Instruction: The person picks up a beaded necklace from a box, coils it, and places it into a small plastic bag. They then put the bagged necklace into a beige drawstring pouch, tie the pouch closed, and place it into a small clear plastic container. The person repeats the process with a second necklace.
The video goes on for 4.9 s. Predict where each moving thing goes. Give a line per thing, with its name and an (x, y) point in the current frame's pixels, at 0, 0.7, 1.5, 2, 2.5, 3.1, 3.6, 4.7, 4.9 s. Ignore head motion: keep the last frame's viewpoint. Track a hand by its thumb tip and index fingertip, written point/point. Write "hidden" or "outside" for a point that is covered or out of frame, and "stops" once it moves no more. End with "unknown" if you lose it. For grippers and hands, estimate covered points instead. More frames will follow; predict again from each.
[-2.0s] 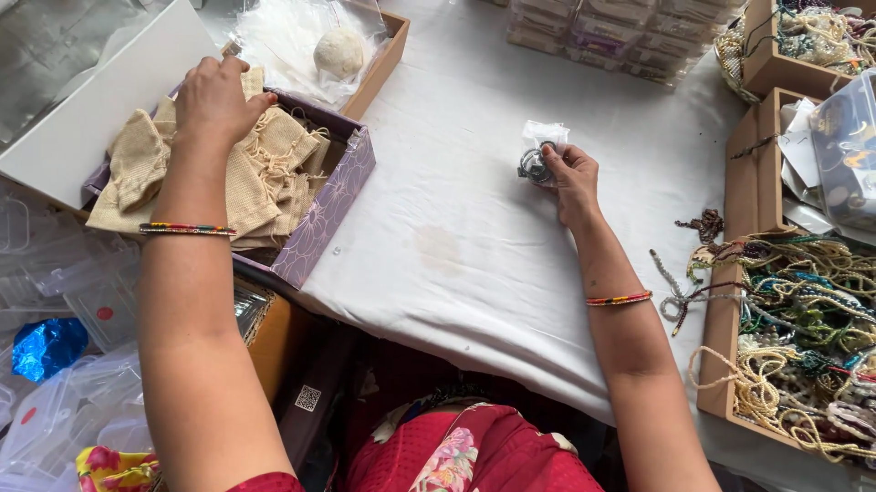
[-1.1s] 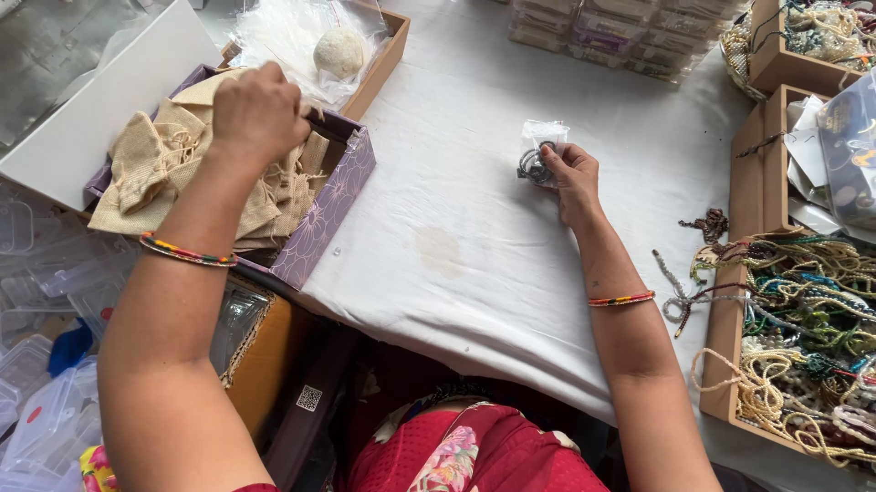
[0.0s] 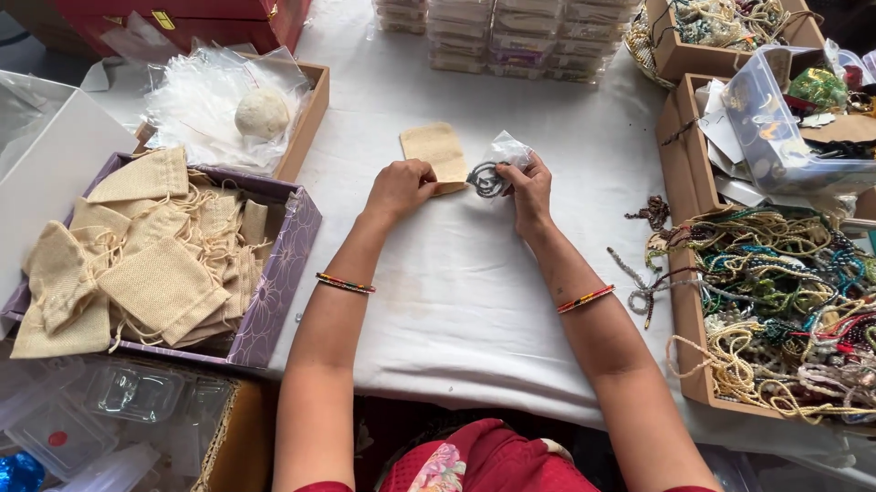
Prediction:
beige drawstring pouch: (434, 154) (424, 139) (432, 141) (428, 141) (430, 142) (423, 137) (423, 138) (431, 139) (430, 140)
dark beaded necklace in a small plastic bag: (497, 167) (467, 175) (446, 182) hidden hidden hidden hidden hidden hidden
left hand: (436, 187)/(432, 181) (438, 182)/(448, 163) (439, 177)/(450, 162) (435, 171)/(453, 163) (435, 171)/(455, 165) (415, 161)/(427, 148) (419, 170)/(423, 148) (432, 164)/(431, 158) (434, 166)/(432, 161)
right hand: (500, 165)/(509, 155) (470, 174)/(482, 169) (443, 199)/(451, 181) (436, 197)/(436, 180) (429, 197)/(435, 164) (424, 186)/(427, 176) (428, 188)/(431, 176) (418, 184)/(423, 155) (417, 180)/(423, 157)

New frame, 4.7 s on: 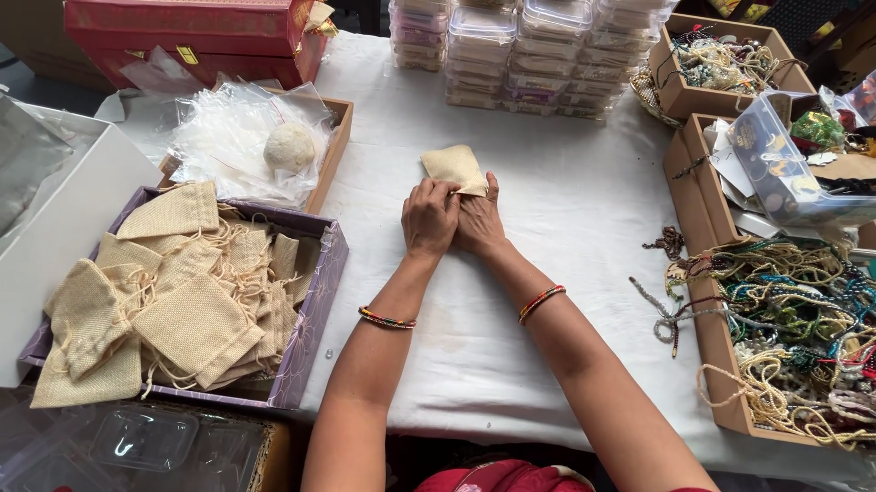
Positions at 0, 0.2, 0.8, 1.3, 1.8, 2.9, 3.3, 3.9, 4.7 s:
beige drawstring pouch: (454, 169) (453, 171) (452, 170) (453, 171) (484, 219) (485, 208) (482, 203) (481, 199) (485, 196)
left hand: (459, 195)/(457, 189) (459, 197)/(457, 192) (451, 197)/(448, 192) (444, 187)/(444, 179) (467, 189)/(465, 187) (452, 228)/(457, 221) (469, 227)/(471, 222) (469, 229)/(464, 228) (477, 222)/(469, 225)
right hand: (439, 214)/(442, 184) (438, 209)/(442, 186) (440, 214)/(446, 203) (466, 216)/(473, 198) (494, 199)/(499, 172) (521, 234)/(521, 216) (500, 225)/(495, 222) (486, 239)/(490, 231) (491, 228)/(485, 218)

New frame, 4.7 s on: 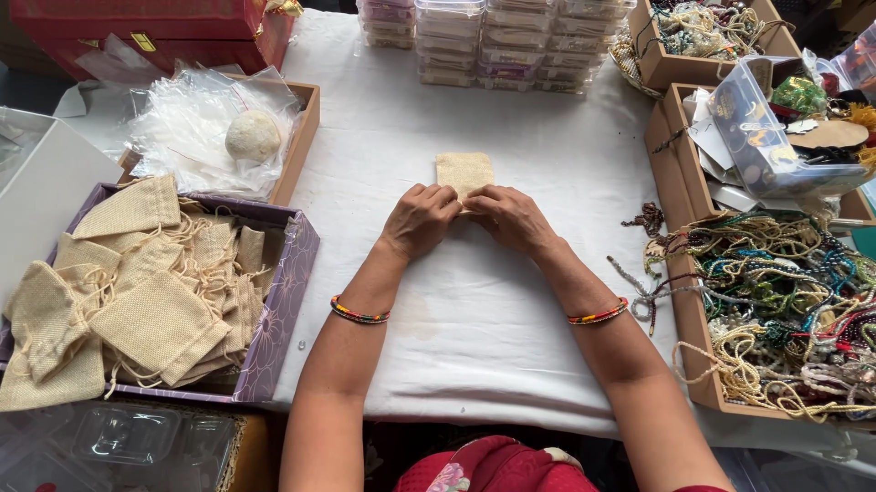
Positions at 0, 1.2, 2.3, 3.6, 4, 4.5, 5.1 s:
beige drawstring pouch: (464, 179) (460, 189) (471, 200) (464, 202) (464, 203) (460, 211) (463, 204)
left hand: (457, 206)/(448, 209) (453, 210)/(455, 206) (459, 202)/(462, 190) (452, 199)/(461, 169) (456, 195)/(460, 179) (454, 205)/(458, 175) (455, 197)/(449, 183)
right hand: (471, 212)/(464, 202) (478, 206)/(473, 183) (481, 207)/(476, 203) (474, 199)/(480, 174) (474, 203)/(475, 181) (479, 212)/(478, 193) (471, 204)/(471, 190)

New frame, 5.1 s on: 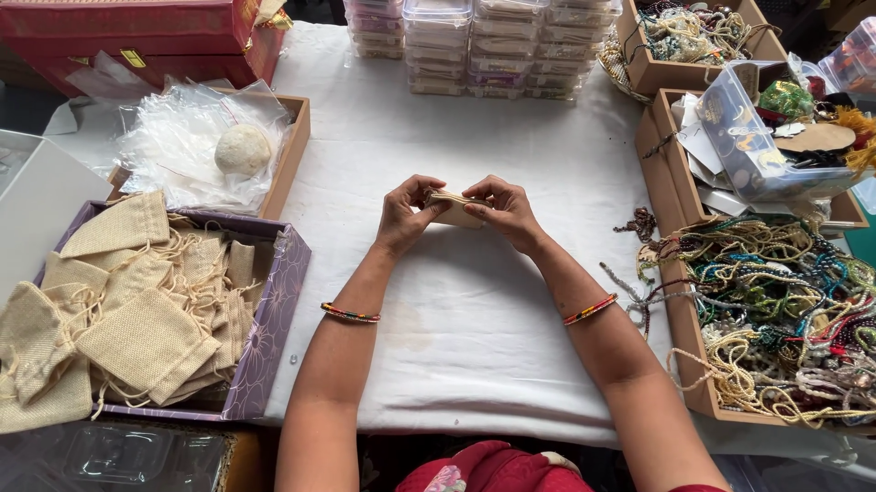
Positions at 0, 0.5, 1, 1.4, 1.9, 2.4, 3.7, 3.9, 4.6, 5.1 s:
left hand: (449, 203)/(442, 189) (448, 205)/(435, 194) (456, 221)/(463, 181) (452, 212)/(455, 199) (451, 210)/(452, 190) (444, 211)/(457, 205) (452, 202)/(451, 202) stops
right hand: (465, 209)/(465, 195) (463, 210)/(466, 204) (463, 213)/(464, 208) (464, 210)/(466, 207) (468, 208)/(469, 203) (466, 211)/(467, 207) (468, 204)/(477, 191) (463, 208)/(469, 200) (461, 212)/(449, 208) (456, 218)/(455, 216)

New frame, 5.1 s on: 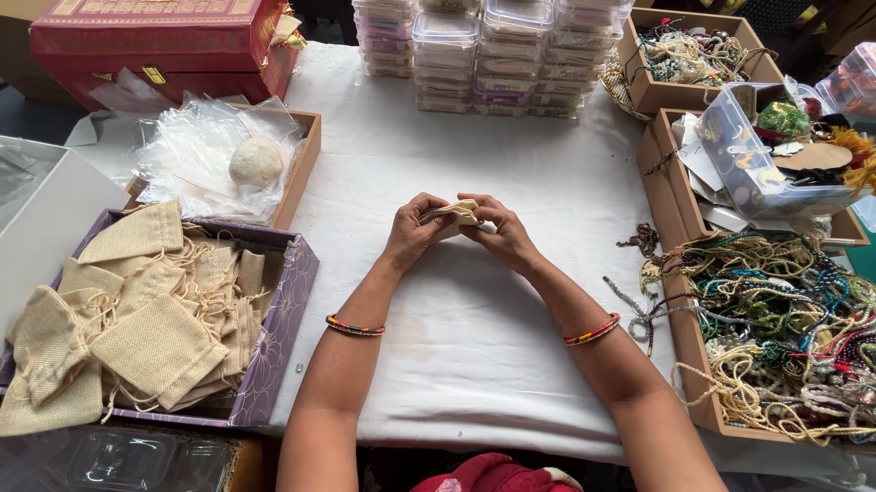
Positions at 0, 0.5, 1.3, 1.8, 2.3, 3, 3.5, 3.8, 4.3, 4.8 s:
left hand: (452, 215)/(452, 211) (450, 214)/(449, 211) (441, 193)/(445, 203) (441, 214)/(442, 214) stops
right hand: (462, 229)/(460, 226) (457, 231)/(456, 216) (481, 200)/(475, 205) (484, 215)/(481, 212) (466, 217)/(486, 195) (463, 225)/(471, 218) (462, 221)/(472, 213) (458, 229)/(459, 216) (462, 216)/(480, 203) (458, 222)/(467, 210)

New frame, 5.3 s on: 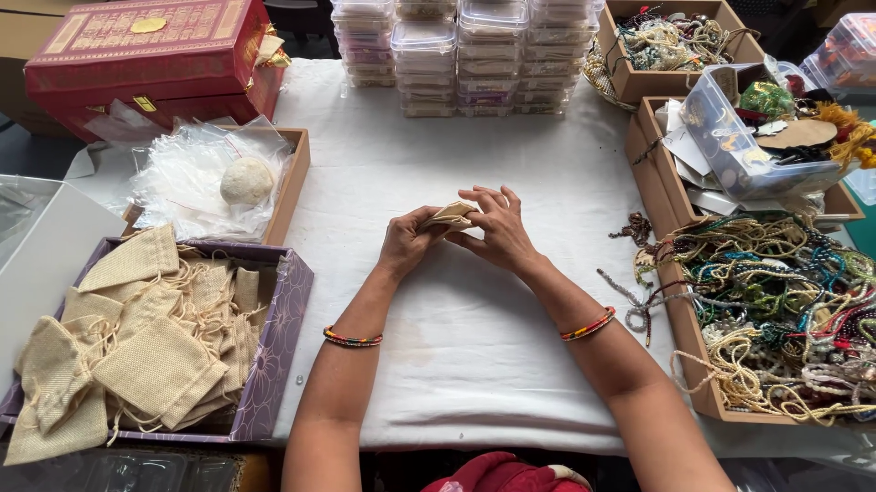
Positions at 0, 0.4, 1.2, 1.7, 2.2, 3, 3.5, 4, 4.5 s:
beige drawstring pouch: (450, 217) (449, 215) (455, 223) (459, 245) (463, 249) (458, 250) (465, 247) (467, 237) (535, 169)
small clear plastic container: hidden hidden hidden hidden hidden hidden hidden (208, 409) (486, 192)
left hand: (448, 225)/(451, 213) (442, 220)/(449, 209) (444, 212)/(446, 210) (446, 207)/(444, 223) (460, 205)/(447, 215) unknown
right hand: (448, 241)/(453, 223) (456, 223)/(473, 211) (468, 217)/(470, 209) (459, 222)/(457, 226) (459, 217)/(452, 222) (458, 227)/(461, 234) (465, 224)/(466, 228) (475, 211)/(469, 221) (545, 180)/(537, 175)

